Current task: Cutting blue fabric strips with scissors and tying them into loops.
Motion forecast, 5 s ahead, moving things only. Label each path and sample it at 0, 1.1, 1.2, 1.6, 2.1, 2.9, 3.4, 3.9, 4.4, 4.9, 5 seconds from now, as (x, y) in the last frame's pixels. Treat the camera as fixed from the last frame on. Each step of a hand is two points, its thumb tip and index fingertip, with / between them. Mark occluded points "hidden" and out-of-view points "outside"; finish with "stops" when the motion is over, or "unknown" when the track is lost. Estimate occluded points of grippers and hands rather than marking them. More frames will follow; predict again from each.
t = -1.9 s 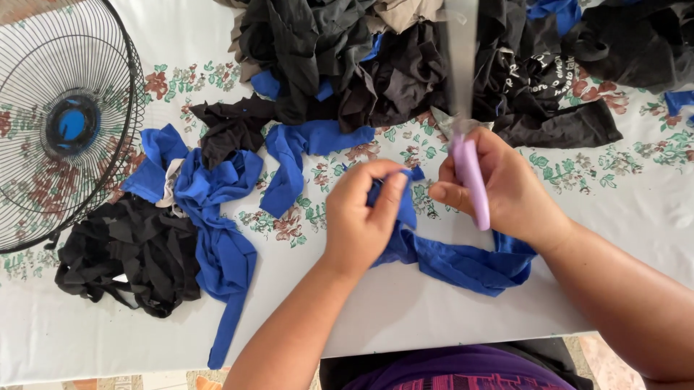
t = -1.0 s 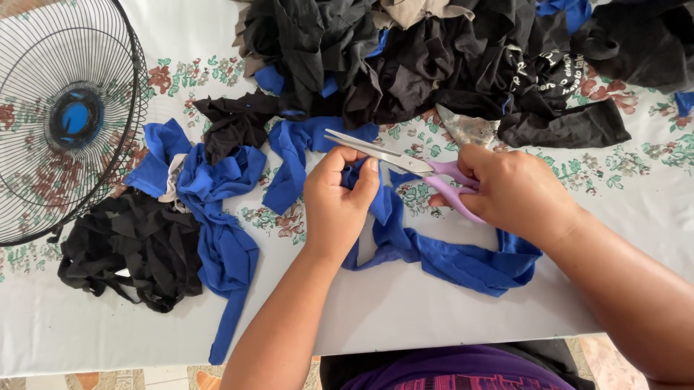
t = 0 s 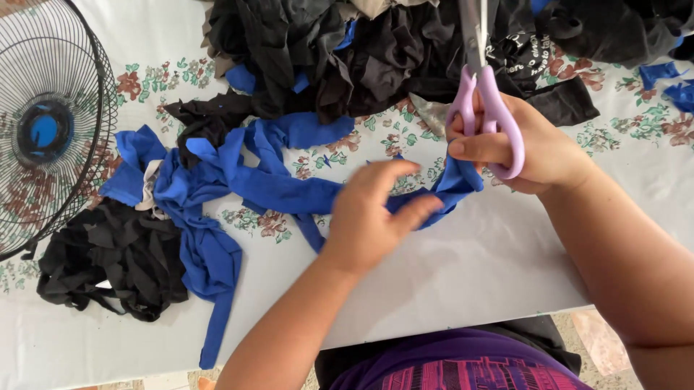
purple-handled scissors: (476, 67) (459, 89) (460, 87) (455, 93) (452, 118) (458, 108) (402, 146) (479, 94) (463, 115) (476, 87) (469, 103)
plain blue fabric strip: (314, 196) (301, 199) (301, 199) (303, 198) (302, 197) (294, 199) (335, 175) (291, 200) (297, 201) (376, 245) (388, 248)
left hand: (436, 200)/(412, 167) (395, 176)/(377, 143) (400, 182)/(379, 137) (405, 185)/(382, 127) (409, 182)/(401, 178) (396, 188)/(386, 183) (310, 148)/(304, 140) (395, 187)/(384, 183) (408, 201)/(401, 194) (400, 201)/(382, 185) (415, 202)/(390, 156)
right hand: (454, 156)/(453, 132) (428, 155)/(434, 125) (427, 155)/(438, 133) (419, 158)/(441, 132) (418, 177)/(435, 150) (423, 183)/(423, 156) (417, 227)/(392, 188) (431, 177)/(437, 146) (419, 191)/(433, 164) (436, 170)/(445, 143) (432, 181)/(438, 151)

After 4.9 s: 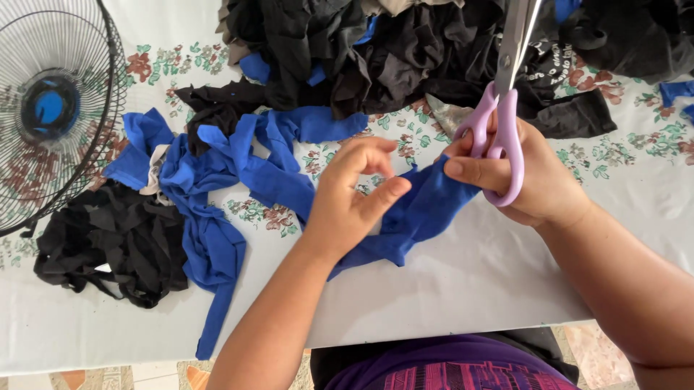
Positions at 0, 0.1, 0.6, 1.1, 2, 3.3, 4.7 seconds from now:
purple-handled scissors: (503, 87) (494, 103) (523, 78) (518, 86) (397, 167) (449, 114) (386, 176)
plain blue fabric strip: (385, 241) (397, 245) (404, 241) (330, 212) (329, 198) (357, 225) (331, 204)
left hand: (417, 197)/(397, 180) (435, 200)/(409, 151) (442, 211)/(416, 190) (425, 207)/(412, 198) (302, 127)/(305, 119) (383, 154)/(388, 154) (293, 125)/(298, 120)
right hand: (452, 169)/(465, 142) (448, 180)/(456, 149) (465, 159)/(468, 130) (460, 164)/(468, 136) (410, 208)/(414, 206) (428, 174)/(437, 137) (404, 217)/(417, 220)

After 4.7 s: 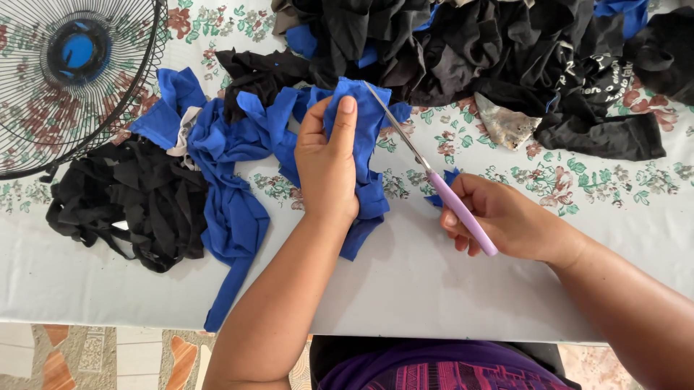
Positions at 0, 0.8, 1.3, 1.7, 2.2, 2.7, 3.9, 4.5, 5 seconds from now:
purple-handled scissors: (427, 170) (425, 172) (445, 169) (457, 164) (477, 167) (493, 181) (527, 117) (545, 120) (545, 120)
plain blue fabric strip: (369, 190) (387, 195) (371, 192) (376, 196) (369, 204) (374, 216) (383, 203) (415, 230) (457, 224)
small blue fabric scrap: (440, 190) (440, 190) (440, 190) (440, 190) (440, 190) (440, 190) (533, 144) (552, 144) (588, 144)
left hand: (345, 102)/(349, 98) (365, 112)/(363, 106) (348, 101)/(360, 100) (381, 111)/(389, 118) (399, 129)/(401, 132) (428, 169)/(428, 164) (515, 245)/(518, 233) (318, 126)/(305, 135) (429, 164)/(430, 152)
right hand: (440, 214)/(450, 219) (431, 222)/(441, 223) (453, 209)/(464, 216) (463, 205)/(475, 208) (487, 202)/(514, 202) (502, 216)/(530, 205) (534, 154)/(568, 111) (492, 146)/(505, 140) (674, 74)/(653, 84)

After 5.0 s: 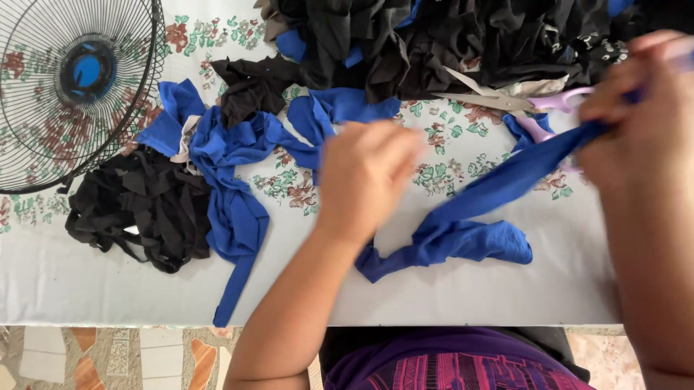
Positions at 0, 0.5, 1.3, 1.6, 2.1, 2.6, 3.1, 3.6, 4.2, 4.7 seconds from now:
plain blue fabric strip: (455, 211) (466, 237) (523, 188) (491, 214) (488, 221) stops
blue fabric strip with black patterned patch: (371, 258) (370, 205) (370, 171) (372, 210) (353, 190) (400, 225) (405, 228) (355, 203) stops
left hand: (418, 151)/(417, 139) (357, 158)/(314, 183) (167, 93)/(169, 76) (358, 112)/(351, 77) (461, 186)/(463, 161) (445, 156)/(441, 125) (459, 167)/(456, 132) (435, 156)/(450, 156) (461, 169)/(442, 151) (455, 167)/(447, 162)
right hand: (667, 44)/(645, 56) (459, 249)/(450, 243) (622, 190)/(611, 189) (511, 126)/(488, 121) (500, 141)/(490, 142) (487, 150)/(480, 139) (474, 156)/(472, 161) (480, 147)/(466, 123) (475, 151)/(472, 147) (477, 160)/(465, 158)

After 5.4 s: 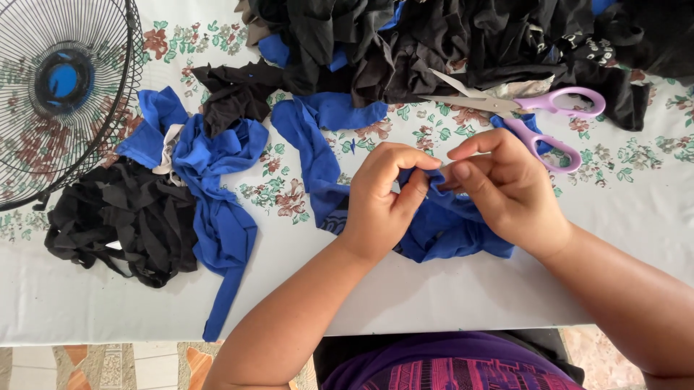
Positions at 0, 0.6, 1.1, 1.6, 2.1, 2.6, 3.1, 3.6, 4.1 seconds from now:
plain blue fabric strip: (461, 231) (477, 224) (477, 224) (470, 238) (486, 220) stops
blue fabric strip with black patterned patch: (336, 217) (418, 161) (428, 180) (415, 242) (459, 124) (432, 175) (467, 107) (447, 158) (420, 188)
left hand: (423, 171)/(429, 165) (418, 160)/(415, 155) (427, 166)/(425, 163) (449, 193)/(446, 184) (270, 114)/(268, 83) (432, 194)/(431, 113) (362, 130)/(357, 106) (386, 140)/(371, 138) (362, 117)/(354, 119)
right hand: (461, 171)/(458, 158) (582, 84)/(569, 90) (541, 92)/(539, 85) (455, 196)/(438, 164) (610, 53)/(622, 67) (457, 165)/(463, 156) (523, 98)/(536, 102) (463, 165)/(470, 177) (529, 106)/(535, 82)

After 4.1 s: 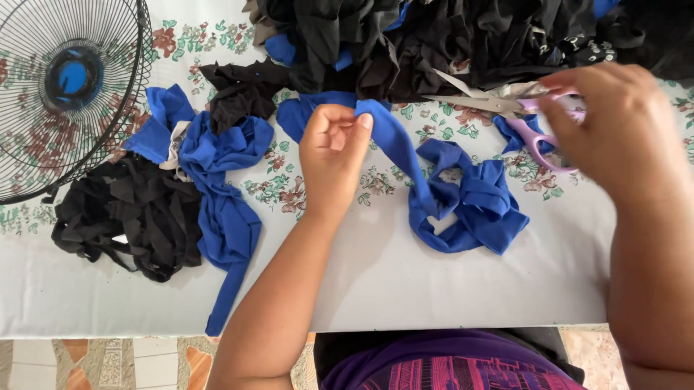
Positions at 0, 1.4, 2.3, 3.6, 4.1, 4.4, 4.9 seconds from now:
purple-handled scissors: (509, 107) (476, 64) (483, 108) (430, 136) (433, 137) (435, 139) (482, 94)
left hand: (367, 120)/(358, 122) (396, 141)/(380, 123) (441, 176)/(409, 157) (383, 137)/(346, 111) (383, 139)/(336, 99) (387, 140)/(342, 100) (380, 129)/(351, 102)
right hand: (529, 111)/(535, 87) (535, 99)/(477, 103) (457, 171)/(469, 145) (455, 173)/(477, 125) (454, 168)/(482, 129) (448, 168)/(478, 132) (473, 125)/(510, 110)

